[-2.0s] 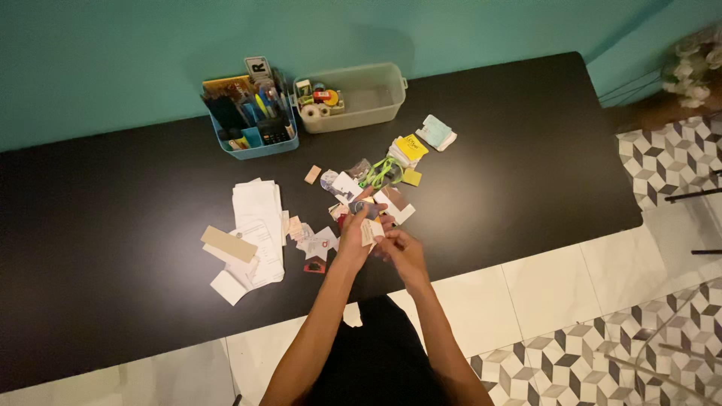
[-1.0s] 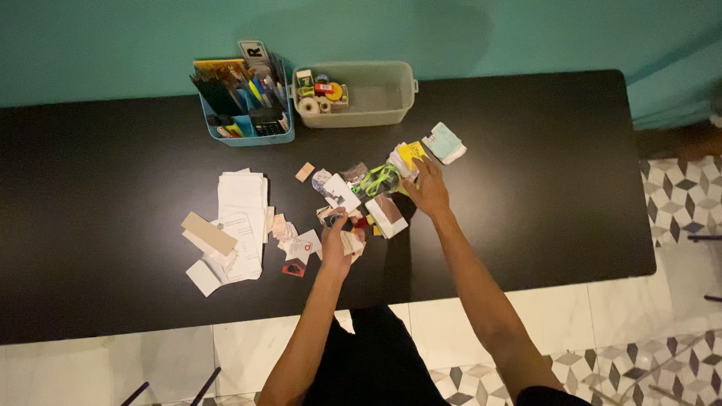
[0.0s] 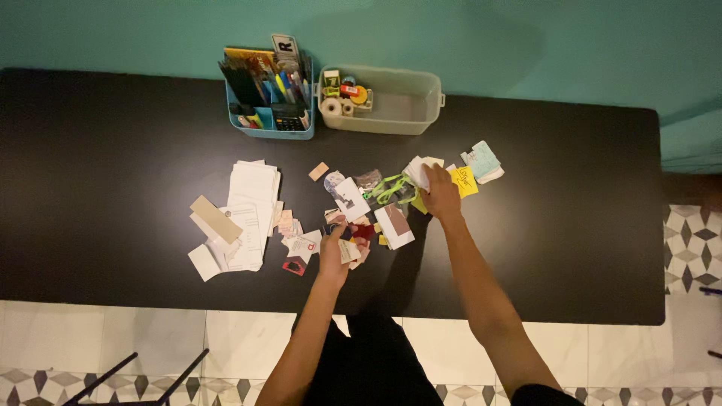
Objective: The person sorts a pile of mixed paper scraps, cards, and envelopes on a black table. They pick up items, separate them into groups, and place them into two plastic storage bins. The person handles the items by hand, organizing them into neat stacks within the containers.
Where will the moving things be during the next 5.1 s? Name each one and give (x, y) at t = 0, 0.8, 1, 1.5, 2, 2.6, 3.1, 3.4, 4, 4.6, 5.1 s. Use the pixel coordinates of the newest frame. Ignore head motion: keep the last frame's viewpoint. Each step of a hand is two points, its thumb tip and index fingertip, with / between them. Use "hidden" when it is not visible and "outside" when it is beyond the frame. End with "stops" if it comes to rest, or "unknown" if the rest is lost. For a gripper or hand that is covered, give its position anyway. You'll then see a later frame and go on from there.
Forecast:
small bunch of cards with a dark round-logo card: (344, 241) (342, 242) (340, 246) (340, 266) (321, 273) (290, 271) (279, 273) (272, 274) (265, 261) (239, 235) (260, 240)
stack of small white note papers: (422, 169) (445, 170) (440, 177) (434, 176) stops
dark red cloth pouch: (362, 232) (362, 232) (362, 232) (362, 232) (345, 235) (384, 192) (361, 181) stops
white card with red logo: (307, 245) (307, 245) (307, 245) (307, 245) (307, 245) (307, 245) (307, 245) (311, 229) (299, 240) (334, 221) (306, 235)
red and black card: (293, 266) (293, 266) (293, 266) (293, 266) (293, 266) (293, 266) (293, 266) (293, 266) (310, 239) (326, 213) (313, 251)
black printed card: hidden hidden hidden hidden hidden hidden hidden hidden (286, 238) (259, 226) (278, 236)
left hand: (342, 224)/(344, 219) (340, 226)/(342, 220) (336, 230)/(340, 223) (337, 250)/(341, 245) (318, 257)/(323, 252) (281, 257)/(283, 250) (270, 256)/(274, 250) (263, 258)/(268, 252) (255, 240)/(269, 236) (257, 235)/(248, 208) (278, 253)/(273, 222)
right hand: (421, 191)/(425, 164) (451, 178)/(455, 177) (451, 186)/(457, 193) (454, 186)/(467, 186) (347, 262)/(347, 225) (383, 208)/(396, 186) (312, 246)/(320, 220) (316, 243)/(326, 210) (324, 242)/(297, 225) (333, 224)/(339, 218) (316, 247)/(316, 236)

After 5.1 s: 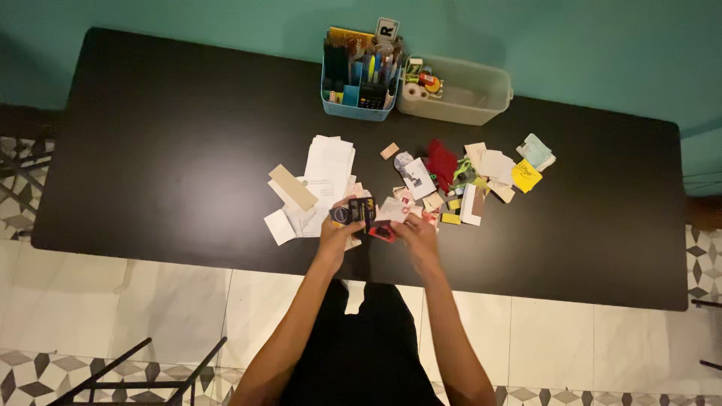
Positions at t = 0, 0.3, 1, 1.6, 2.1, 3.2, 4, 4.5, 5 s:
small bunch of cards with a dark round-logo card: (344, 214) (351, 229) (364, 237) (373, 230) (386, 215) (401, 209) (405, 209) (394, 208) (374, 188)
white card with red logo: (394, 210) (384, 225) (372, 232) (375, 223) (396, 206) (422, 195) (405, 199) (392, 199) (371, 175)
red and black card: (384, 231) (379, 247) (371, 255) (379, 242) (400, 230) (419, 217) (409, 221) (398, 216) (381, 200)
black printed card: (361, 212) (364, 224) (356, 234) (366, 223) (375, 213) (401, 207) hidden hidden hidden
left hand: (363, 227)/(355, 199) (370, 238)/(365, 214) (373, 236)/(376, 231) (370, 206)/(376, 208) (392, 214)/(395, 208) (391, 200)/(392, 186) (403, 196)/(406, 184) (378, 182)/(384, 187) (354, 161)/(367, 167)
right hand: (394, 224)/(392, 215) (383, 238)/(381, 227) (380, 249)/(383, 234) (383, 247)/(376, 240) (398, 234)/(408, 216) (420, 216)/(416, 214) (406, 222)/(401, 218) (406, 216)/(396, 213) (386, 209)/(378, 209)

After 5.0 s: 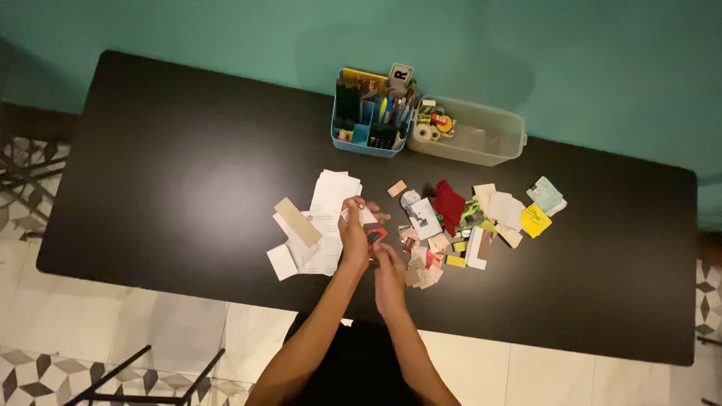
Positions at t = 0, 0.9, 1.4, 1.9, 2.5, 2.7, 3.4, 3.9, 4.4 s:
small bunch of cards with a dark round-logo card: (369, 226) (380, 134) (375, 134) (376, 134) (375, 132) (375, 133) (381, 131) (376, 135) (375, 138)
white card with red logo: (365, 215) (374, 134) (370, 133) (373, 135) (371, 133) (371, 134) (372, 138) (373, 142) (372, 147)
red and black card: (376, 236) (390, 133) (382, 132) (383, 131) (382, 128) (383, 130) (382, 129) (378, 131) (376, 135)
left hand: (349, 199)/(363, 205) (351, 159)/(349, 147) (368, 159)/(365, 140) (370, 161)/(368, 142) (373, 160)/(371, 140) (372, 160)/(372, 138) (367, 149)/(373, 111) (383, 147)/(371, 118) (378, 152)/(367, 121)
right hand: (380, 246)/(372, 244) (391, 140)/(399, 141) (386, 139)/(390, 138) (389, 136)/(392, 135) (385, 133)/(390, 133) (387, 134)/(392, 132) (386, 137)/(389, 129) (382, 140)/(384, 131) (383, 143)/(383, 134)

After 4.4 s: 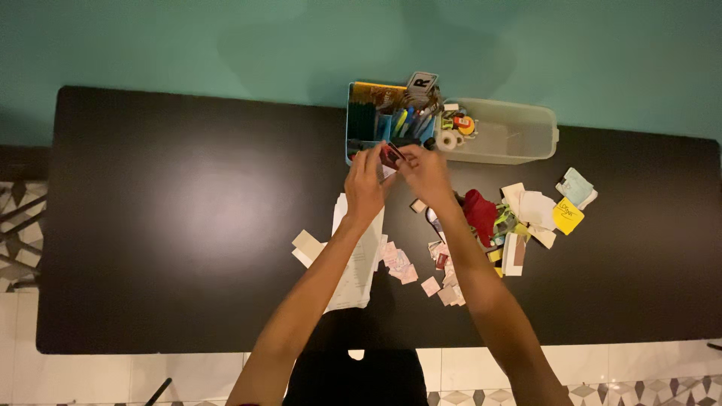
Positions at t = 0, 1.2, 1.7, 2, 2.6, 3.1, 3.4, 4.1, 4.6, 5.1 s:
small bunch of cards with a dark round-logo card: (390, 158) (387, 136) (378, 136) (373, 140) (364, 144) (363, 144) (363, 144) (356, 140) stops
white card with red logo: (388, 168) (382, 139) (375, 139) (371, 143) hidden hidden hidden hidden hidden hidden
red and black card: (391, 155) (394, 130) (383, 131) hidden hidden hidden hidden hidden hidden hidden
left hand: (396, 172)/(382, 142) (352, 154)/(354, 137) (358, 152)/(356, 140) (357, 150)/(354, 141) (355, 152)/(352, 142) (357, 151)/(354, 138) (355, 152)/(351, 141) (345, 147)/(349, 132) (341, 148)/(350, 135) (350, 159)/(348, 149)
right hand: (399, 162)/(398, 151) (402, 133)/(403, 124) (393, 134)/(391, 124) (385, 141)/(381, 133) (379, 148)/(375, 141) (378, 145)/(374, 137) (378, 146)/(377, 142) (363, 149)/(362, 137) stops

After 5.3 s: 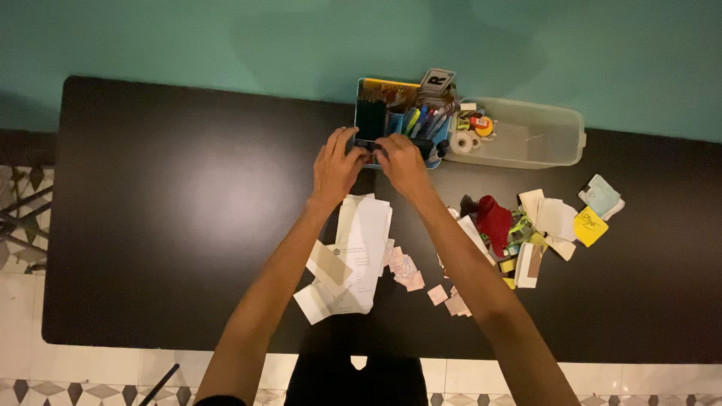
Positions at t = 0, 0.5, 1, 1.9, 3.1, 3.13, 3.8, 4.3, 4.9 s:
small bunch of cards with a dark round-logo card: (367, 143) (367, 144) (366, 144) (389, 157) stops
left hand: (362, 159)/(362, 152) (358, 156)/(361, 152) (363, 159)/(362, 152) (351, 259)/(354, 248) (442, 307)/(434, 275) (442, 308)/(435, 276) (446, 310)/(441, 291) (445, 310)/(440, 291) (453, 312)/(443, 289)
right hand: (378, 153)/(379, 143) (376, 152)/(378, 140) (377, 157)/(380, 141) (459, 294)/(463, 284) (469, 318)/(475, 306) (468, 318)/(475, 305) (466, 307)/(476, 292) (511, 271)/(530, 266) (516, 279)/(517, 276)

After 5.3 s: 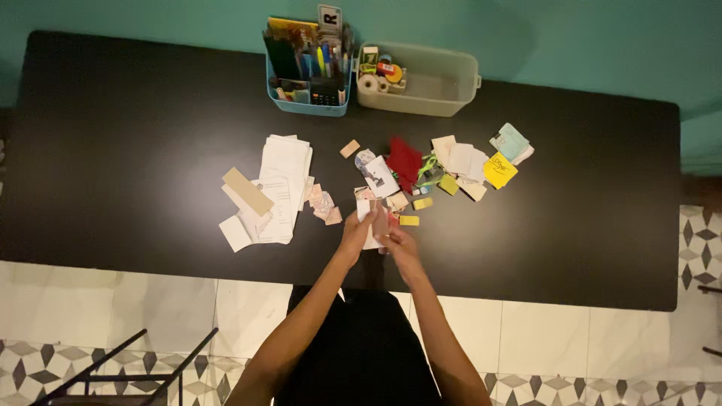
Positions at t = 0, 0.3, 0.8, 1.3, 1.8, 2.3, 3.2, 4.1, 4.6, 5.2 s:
white card with brown strip: (372, 223) (351, 219) (336, 210) (391, 196) (381, 196) (384, 193) (368, 182) hidden hidden hidden
stack of white envelopes: (287, 166) (287, 166) (287, 166) (297, 166) (309, 174) (311, 176) (296, 158) (350, 185) (382, 185) (380, 193)
white folded paper: hidden hidden hidden hidden hidden hidden (316, 162) (382, 198) (455, 174) (444, 79)
left hand: (374, 210)/(379, 210) (348, 209)/(353, 204) (328, 200)/(330, 194) (307, 178)/(275, 160) (304, 168)/(291, 156) (319, 185)/(296, 169) (307, 158)/(300, 148) (350, 197)/(366, 197) (375, 197)/(385, 195) (372, 209)/(378, 208)
right hand: (379, 236)/(379, 233) (396, 197)/(399, 195) (346, 214)/(346, 208) (403, 207)/(403, 203) (394, 221)/(394, 215) (387, 224)/(387, 219) (350, 194)/(359, 176) (387, 212)/(398, 206) (459, 192)/(460, 185) (467, 76)/(466, 72)

